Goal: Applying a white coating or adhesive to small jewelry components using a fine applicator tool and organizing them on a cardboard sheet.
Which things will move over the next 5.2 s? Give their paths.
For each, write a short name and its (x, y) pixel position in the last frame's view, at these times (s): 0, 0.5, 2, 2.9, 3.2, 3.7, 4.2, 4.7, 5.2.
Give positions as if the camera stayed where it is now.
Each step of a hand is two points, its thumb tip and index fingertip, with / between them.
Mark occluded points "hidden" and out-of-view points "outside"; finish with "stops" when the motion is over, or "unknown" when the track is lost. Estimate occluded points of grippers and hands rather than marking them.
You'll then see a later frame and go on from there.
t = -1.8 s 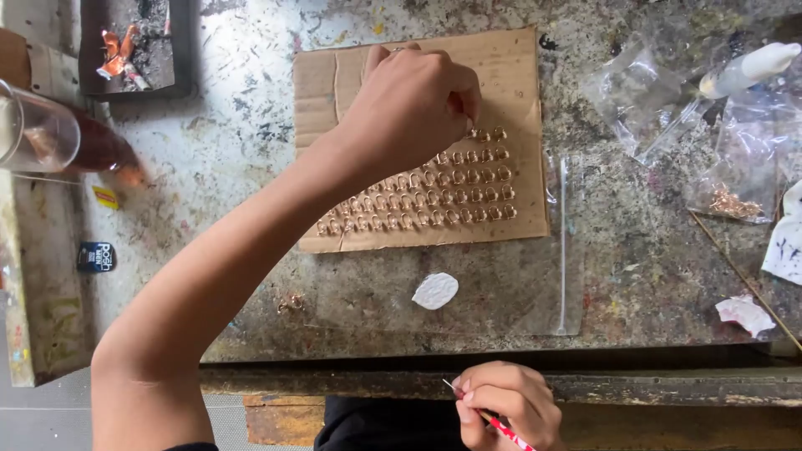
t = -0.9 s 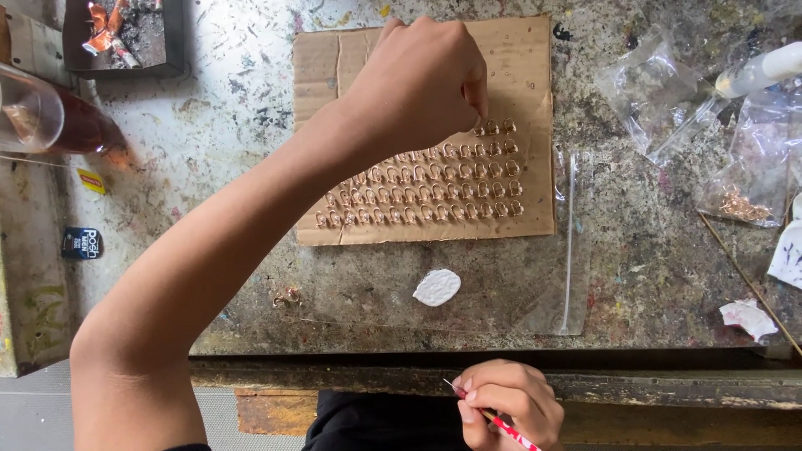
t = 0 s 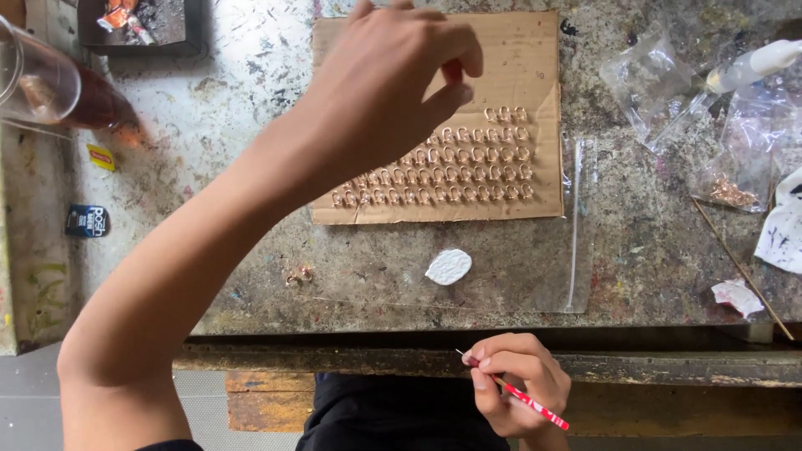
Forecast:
red needle-tip applicator: (515, 392) (507, 384) (486, 317) (494, 324) (471, 350) (422, 352) stops
rose-gold earring: (292, 276) (285, 271) (382, 363) (378, 347) (378, 333) stops
left hand: (467, 83)/(467, 79) (286, 283)/(276, 256) (380, 365)/(370, 357) (364, 342)/(361, 347) (363, 328)/(361, 327) (360, 319)/(359, 316) stops
right hand: (479, 363)/(484, 368) (473, 358)/(485, 364) (468, 296)/(478, 310) (478, 311)/(503, 321) (449, 341)/(455, 342) (385, 334)/(396, 335) (384, 338)/(397, 337) stops

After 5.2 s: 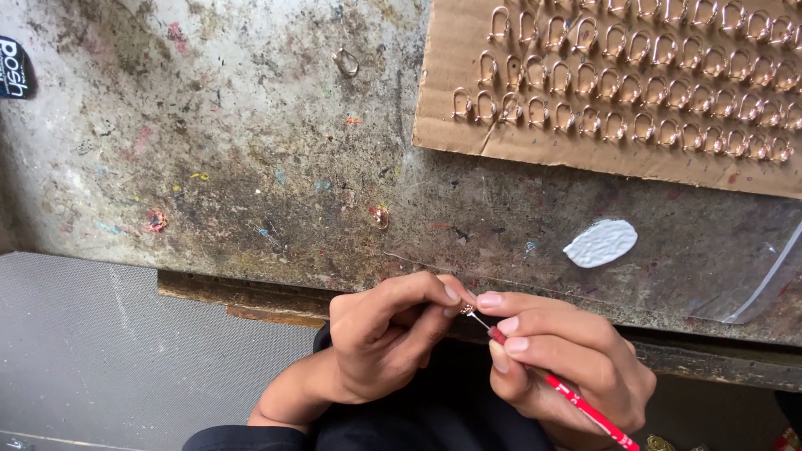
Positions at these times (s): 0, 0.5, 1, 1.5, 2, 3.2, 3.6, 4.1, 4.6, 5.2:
left hand: (448, 302)/(449, 296) (448, 303)/(449, 299) (448, 306)/(448, 298) (448, 305)/(449, 299) (446, 309)/(447, 300) (445, 314)/(449, 301) (444, 316)/(448, 303) stops

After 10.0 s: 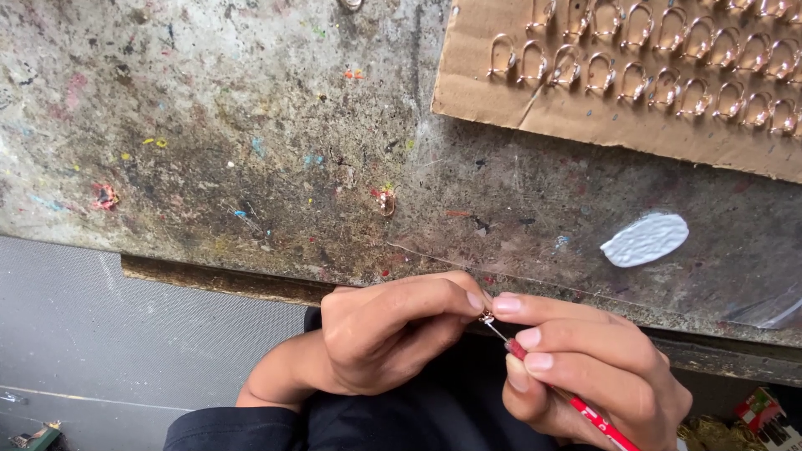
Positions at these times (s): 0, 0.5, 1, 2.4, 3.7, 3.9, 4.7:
red needle-tip applicator: (574, 400) (579, 399) (577, 400) (575, 414) outside stops
rose-gold earring: (486, 317) (486, 317) (483, 316) (482, 318) outside outside outside
left hand: (455, 322)/(466, 300) (456, 319)/(466, 300) (454, 316)/(463, 300) (452, 317)/(464, 301) outside outside outside
right hand: (511, 356)/(540, 360) (514, 358)/(547, 357) (514, 361)/(546, 357) (520, 381)/(548, 380) (667, 417)/(672, 416) (662, 418)/(669, 420) (660, 420)/(665, 418)

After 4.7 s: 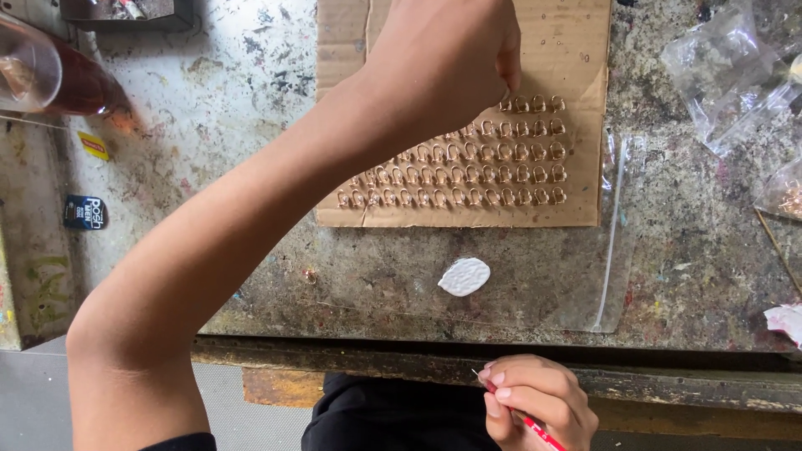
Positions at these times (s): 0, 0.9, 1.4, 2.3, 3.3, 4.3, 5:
red needle-tip applicator: (521, 415) (520, 404) (507, 339) (498, 340) (498, 340) (495, 338) (481, 379)
rose-gold earring: (309, 274) (300, 266) (387, 378) (392, 352) (393, 351) (395, 350) (388, 336)
left hand: (480, 68)/(503, 90) (260, 273)/(292, 276) (390, 385)/(378, 374) (381, 352)/(376, 348) (381, 347)/(376, 345) (384, 343)/(376, 341) (369, 331)/(365, 330)
right hand: (490, 390)/(499, 392) (501, 379)/(510, 383) (488, 310)/(499, 328) (485, 318)/(490, 336) (483, 321)/(490, 334) (481, 323)/(489, 334) (461, 373)/(464, 364)

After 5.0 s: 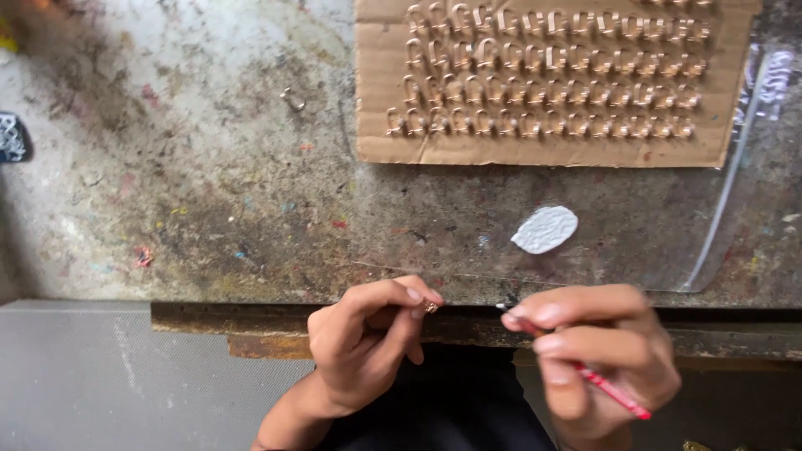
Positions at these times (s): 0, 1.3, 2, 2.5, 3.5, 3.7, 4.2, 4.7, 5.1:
red needle-tip applicator: (579, 366) (500, 362) stops
right hand: (554, 359)/(549, 345) (454, 339)/(469, 335) stops

